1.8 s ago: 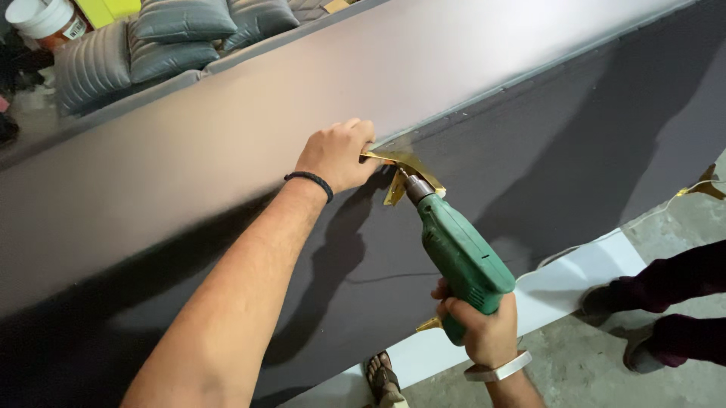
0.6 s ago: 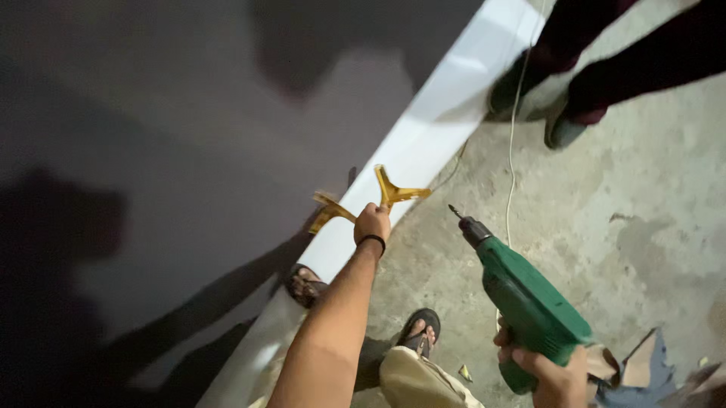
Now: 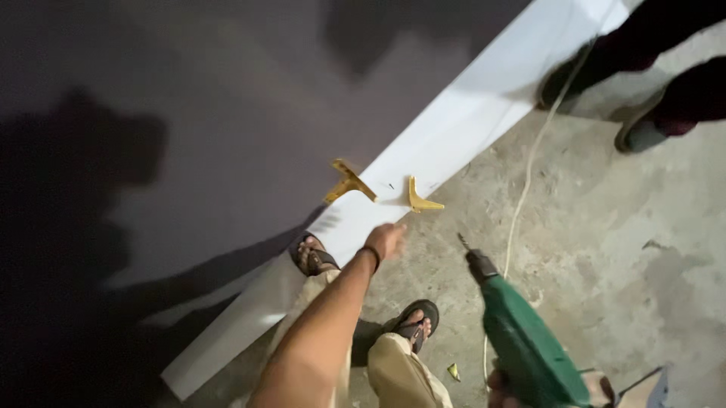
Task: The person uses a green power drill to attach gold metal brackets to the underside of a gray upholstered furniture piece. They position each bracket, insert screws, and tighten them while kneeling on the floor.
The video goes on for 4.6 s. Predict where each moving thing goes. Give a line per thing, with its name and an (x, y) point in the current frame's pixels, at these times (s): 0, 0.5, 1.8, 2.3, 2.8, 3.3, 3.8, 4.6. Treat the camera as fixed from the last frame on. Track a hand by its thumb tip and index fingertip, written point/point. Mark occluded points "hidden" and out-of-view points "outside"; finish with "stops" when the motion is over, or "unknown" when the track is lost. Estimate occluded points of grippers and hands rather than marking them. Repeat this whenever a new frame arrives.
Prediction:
green power drill: (524, 340) (282, 387) outside hidden hidden hidden hidden hidden
left hand: (404, 225)/(400, 228) (183, 334)/(224, 342) outside unknown
right hand: (498, 356)/(513, 334) outside/(328, 393) outside unknown

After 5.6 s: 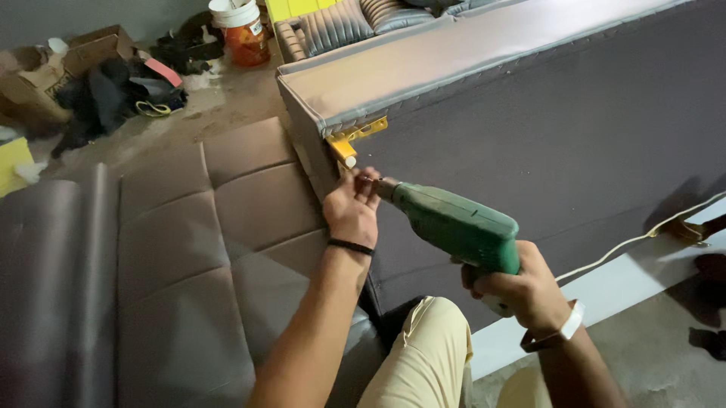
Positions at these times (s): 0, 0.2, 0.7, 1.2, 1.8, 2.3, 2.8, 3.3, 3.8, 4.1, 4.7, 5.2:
green power drill: (459, 227) (455, 209) (421, 184) (419, 192) (423, 201) (448, 220) (390, 220) (371, 222) (396, 216) (422, 214) (450, 237) (435, 221)
left hand: (342, 174)/(353, 172) (334, 169)/(345, 172) (353, 156)/(367, 162) (362, 152)/(371, 160) (347, 157)/(366, 158) (341, 145)/(350, 149) (310, 174)/(315, 174) (308, 172)/(305, 168) (322, 167)/(317, 165) (335, 178)/(346, 186) (321, 186)/(335, 194) (340, 184)/(335, 181)
right hand: (483, 284)/(460, 262) (478, 269)/(456, 244) (437, 237)/(429, 229) (430, 246)/(432, 240) (437, 257)/(437, 249) (456, 281)/(447, 269) (405, 271)/(408, 266) (390, 271)/(395, 261) (410, 267)/(411, 261) (433, 267)/(415, 245) (468, 293)/(443, 268) (451, 269)/(427, 247)

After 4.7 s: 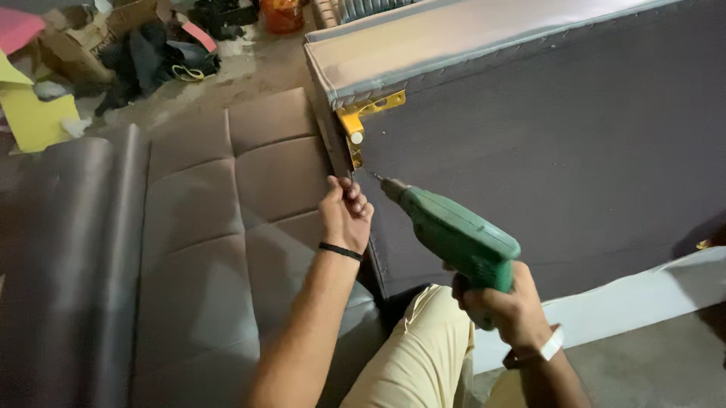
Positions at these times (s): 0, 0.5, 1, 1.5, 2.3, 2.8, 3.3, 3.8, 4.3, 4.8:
green power drill: (463, 236) (448, 218) (465, 208) (470, 206) (453, 227) (416, 236) (405, 241) (414, 239) (411, 242) (406, 248)
left hand: (332, 174)/(346, 183) (351, 173)/(347, 169) (348, 179)/(341, 176) (337, 177)/(336, 181) (355, 188)/(364, 201) (363, 174)/(375, 187) (363, 171)/(396, 176) (382, 179)/(409, 178) (367, 166)/(392, 167) (361, 162)/(387, 159)
right hand: (478, 297)/(454, 268) (461, 270)/(437, 245) (485, 257)/(455, 236) (494, 246)/(455, 234) (462, 285)/(448, 261) (426, 289)/(433, 279) (410, 301)/(419, 271) (419, 295)/(424, 269) (415, 297)/(419, 268) (411, 300)/(416, 274)

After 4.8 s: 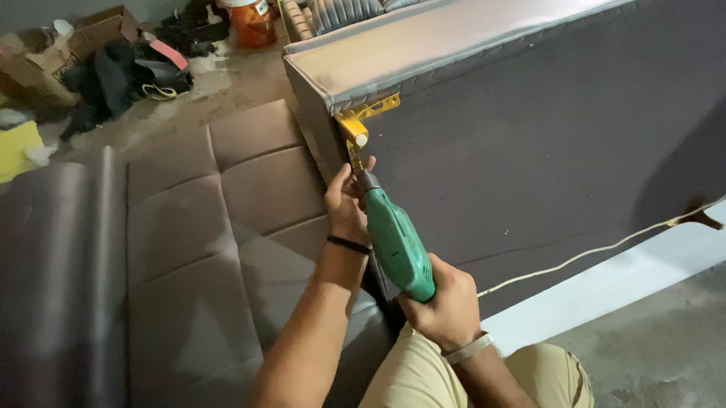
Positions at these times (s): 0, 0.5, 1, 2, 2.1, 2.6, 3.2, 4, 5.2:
green power drill: (397, 244) (430, 249) (430, 211) (438, 201) (445, 196) (457, 229) (400, 231) (389, 237) (403, 263)
left hand: (345, 167)/(370, 162) (336, 187)/(349, 192) (318, 188)/(325, 197) (310, 178)/(315, 180) (306, 175)/(316, 185) (339, 174)/(351, 177) (340, 170)/(345, 181) (350, 183)/(378, 189) (353, 167)/(369, 169)
right hand: (406, 293)/(409, 268) (440, 303)/(433, 290) (444, 262)/(423, 242) (460, 238)/(433, 219) (464, 236)/(434, 216) (475, 281)/(448, 257) (411, 279)/(416, 262) (394, 286)/(403, 265) (417, 321)/(417, 286)

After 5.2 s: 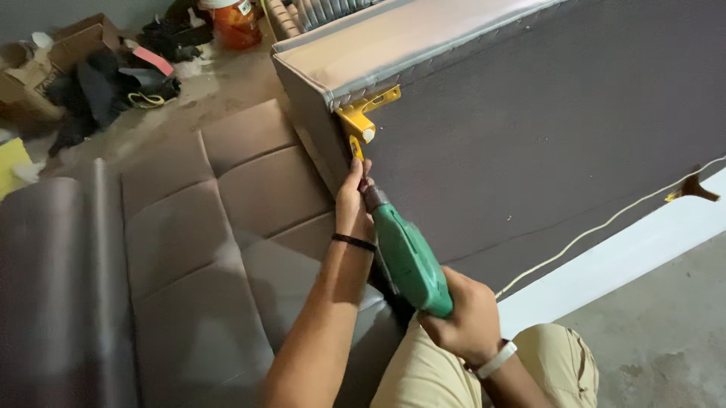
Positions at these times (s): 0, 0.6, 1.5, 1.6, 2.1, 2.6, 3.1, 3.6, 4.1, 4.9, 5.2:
green power drill: (408, 258) (441, 249) (415, 230) (405, 235) (399, 241) (400, 240) (403, 239) (411, 244) (407, 249) (449, 223) (471, 235)
gold metal bracket: (356, 120) (356, 120) (356, 120) (356, 120) (356, 120) (392, 179) (391, 181) (395, 180) (394, 172) (411, 280) (409, 280)
left hand: (353, 163)/(369, 165) (345, 170)/(358, 170) (344, 182)/(350, 193) (342, 177)/(353, 189) (338, 168)/(363, 169) (339, 171)/(364, 172) (334, 184)/(365, 174) (334, 175)/(371, 169) (345, 164)/(358, 166) (362, 188)/(372, 200) (400, 245)/(406, 250)
right hand: (425, 317)/(424, 281) (448, 302)/(447, 288) (415, 281)/(409, 274) (414, 280)/(409, 273) (410, 291)/(412, 279) (408, 290)/(414, 274) (413, 289)/(417, 279) (417, 296)/(421, 284) (417, 300)/(422, 288) (435, 264)/(448, 243) (455, 275)/(469, 252)

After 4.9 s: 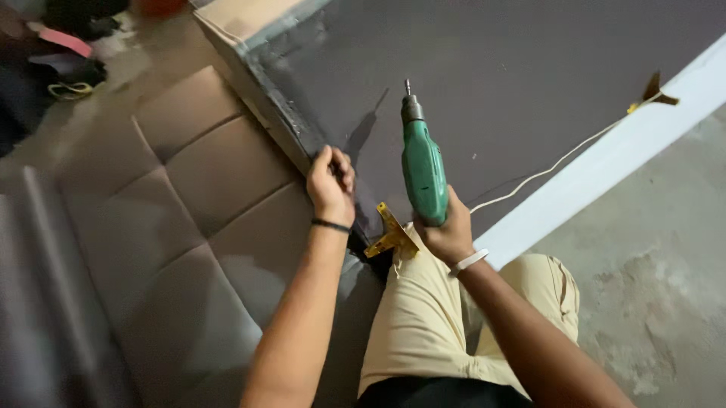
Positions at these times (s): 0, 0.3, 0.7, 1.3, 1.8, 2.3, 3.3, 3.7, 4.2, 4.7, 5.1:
green power drill: (423, 170) (447, 179) (545, 205) outside outside (715, 201) (421, 275) (442, 257) (444, 256) (442, 255) (441, 251)
gold metal bracket: (392, 236) (391, 236) (409, 240) (529, 210) (550, 234) (640, 204) stops
left hand: (326, 149)/(339, 160) (378, 202)/(384, 207) (391, 242)/(387, 244) (484, 239)/(473, 241) (501, 268)/(493, 272) (546, 240)/(537, 251) (405, 245)/(404, 250) (429, 233)/(420, 242) (434, 232)/(428, 243) (437, 233)/(426, 241) (413, 217)/(422, 220)
right hand: (414, 215)/(424, 191) (437, 222)/(447, 197) (528, 243)/(544, 220) outside (704, 253)/(725, 238) (690, 232)/(708, 209) (443, 288)/(436, 264) (455, 278)/(450, 260) stops

